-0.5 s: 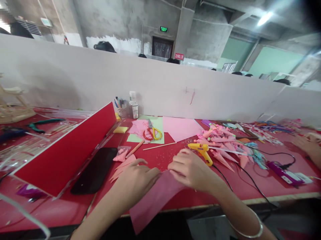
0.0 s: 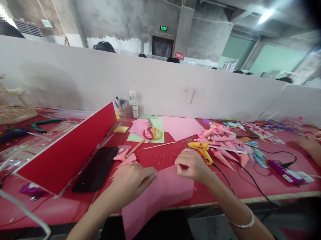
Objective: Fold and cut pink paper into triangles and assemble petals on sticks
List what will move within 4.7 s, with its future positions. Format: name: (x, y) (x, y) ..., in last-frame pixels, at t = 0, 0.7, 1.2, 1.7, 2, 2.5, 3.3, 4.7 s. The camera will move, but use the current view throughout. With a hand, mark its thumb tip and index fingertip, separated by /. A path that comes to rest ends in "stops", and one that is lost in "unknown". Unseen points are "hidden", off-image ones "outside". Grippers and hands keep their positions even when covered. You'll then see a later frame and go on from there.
pink paper sheet: (158, 195) (154, 195) (160, 191) (168, 170) (158, 169) (161, 166) (155, 153) (158, 168)
left hand: (153, 174)/(146, 184) (154, 168)/(151, 176) (146, 163)/(144, 170) (136, 161)/(140, 159) (142, 162)/(142, 169) (157, 184)/(160, 163) (125, 149)/(125, 146) (153, 127)/(144, 138)
right hand: (179, 165)/(178, 169) (163, 168)/(167, 173) (169, 166)/(175, 174) (188, 155)/(194, 165) (185, 156)/(185, 151) (150, 191)/(161, 167) (190, 145)/(185, 143) (195, 150)/(191, 157)

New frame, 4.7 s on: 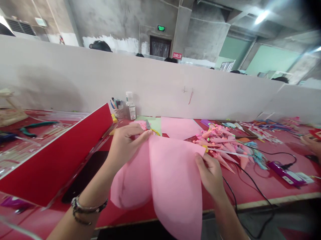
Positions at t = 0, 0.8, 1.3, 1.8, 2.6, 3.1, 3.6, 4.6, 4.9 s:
pink paper sheet: (155, 177) (148, 162) (137, 172) (134, 181) (130, 177) (127, 177) (128, 184) (143, 193) (143, 194)
pink paper half sheet: hidden (185, 160) (182, 169) (184, 172) (198, 171) (227, 160) (187, 120) (171, 127) (180, 128)
left hand: (150, 132)/(140, 144) (131, 149)/(130, 157) (120, 151)/(119, 159) (116, 155)/(117, 160) (104, 160)/(104, 161) (95, 163)/(94, 167) (99, 168)/(99, 173) (114, 178)/(115, 176) (115, 180)/(116, 179)
right hand: (195, 155)/(191, 162) (203, 156)/(197, 156) (200, 161)/(197, 168) (204, 166)/(203, 175) (221, 169)/(219, 177) (260, 170)/(253, 169) (215, 123)/(211, 128) (177, 137)/(175, 135) (172, 140)/(173, 136)

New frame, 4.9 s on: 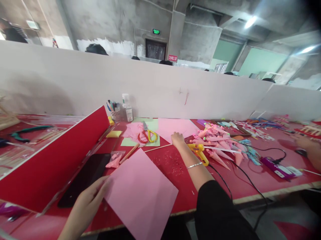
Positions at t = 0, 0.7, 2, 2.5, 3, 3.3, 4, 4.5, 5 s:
pink paper sheet: (141, 195) (162, 194) (163, 180) (161, 180) (162, 176) stops
left hand: (113, 182)/(114, 181) (129, 165)/(132, 161) (149, 190)/(151, 188) (147, 190)/(150, 189) (159, 192)/(164, 181) (167, 195)/(170, 178) (167, 195)/(170, 178) (178, 214)/(177, 184) (177, 219)/(178, 187)
right hand: (169, 140)/(170, 136) (168, 176)/(163, 164) (178, 179)/(181, 172) (176, 175)/(174, 166) (174, 175)/(171, 168) (177, 174)/(174, 166) (180, 176)/(172, 172) stops

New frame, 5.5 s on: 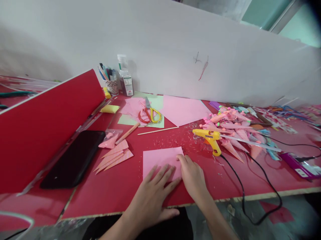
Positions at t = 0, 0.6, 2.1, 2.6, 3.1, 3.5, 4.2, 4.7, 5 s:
pink paper sheet: (162, 163) (163, 165) (165, 166) (166, 168) (164, 168) (165, 170) (187, 184) (192, 172) (188, 183)
left hand: (179, 216)/(181, 178) (163, 220)/(170, 182) (133, 216)/(146, 190) (135, 211)/(146, 189) (131, 205)/(146, 191) (130, 205)/(146, 187) (168, 184)/(176, 153) (171, 156)/(172, 136) (178, 149)/(165, 156)
right hand: (184, 164)/(177, 160) (185, 164)/(177, 159) (193, 189)/(185, 180) (191, 171)/(186, 158) (169, 174)/(168, 152) (179, 154)/(173, 155) (196, 156)/(199, 166) (201, 154)/(191, 157) unknown

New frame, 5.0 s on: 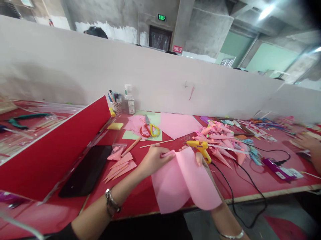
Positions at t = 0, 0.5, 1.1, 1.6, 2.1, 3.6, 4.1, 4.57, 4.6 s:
pink paper sheet: (183, 181) (169, 183) (168, 187) (168, 187) (174, 186) (183, 180) (177, 174) stops
small pink paper rectangle: hidden hidden hidden hidden (154, 187) (150, 171) (149, 168) stops
left hand: (174, 155)/(165, 162) (160, 159)/(161, 156) (160, 167)/(164, 163) (160, 168)/(164, 166) (159, 170)/(165, 164) (153, 172)/(160, 161) (168, 187)/(172, 164) (169, 183)/(172, 163) (169, 184)/(172, 162)

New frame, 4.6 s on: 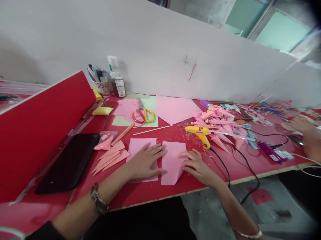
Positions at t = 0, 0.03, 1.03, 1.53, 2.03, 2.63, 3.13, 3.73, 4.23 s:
left hand: (166, 172)/(169, 151) (166, 173)/(169, 150) (166, 174)/(165, 148) (165, 176)/(164, 148) (165, 177)/(164, 148) (164, 180)/(168, 157) (163, 182)/(169, 160) (162, 185)/(169, 159) (161, 185)/(169, 160)
right hand: (182, 168)/(181, 171) (181, 167)/(180, 170) (166, 154)/(173, 156) (167, 153)/(173, 155) (168, 152)/(172, 155) (168, 152)/(172, 155) (171, 152)/(171, 153) (178, 183)/(170, 174) (189, 165)/(183, 158)

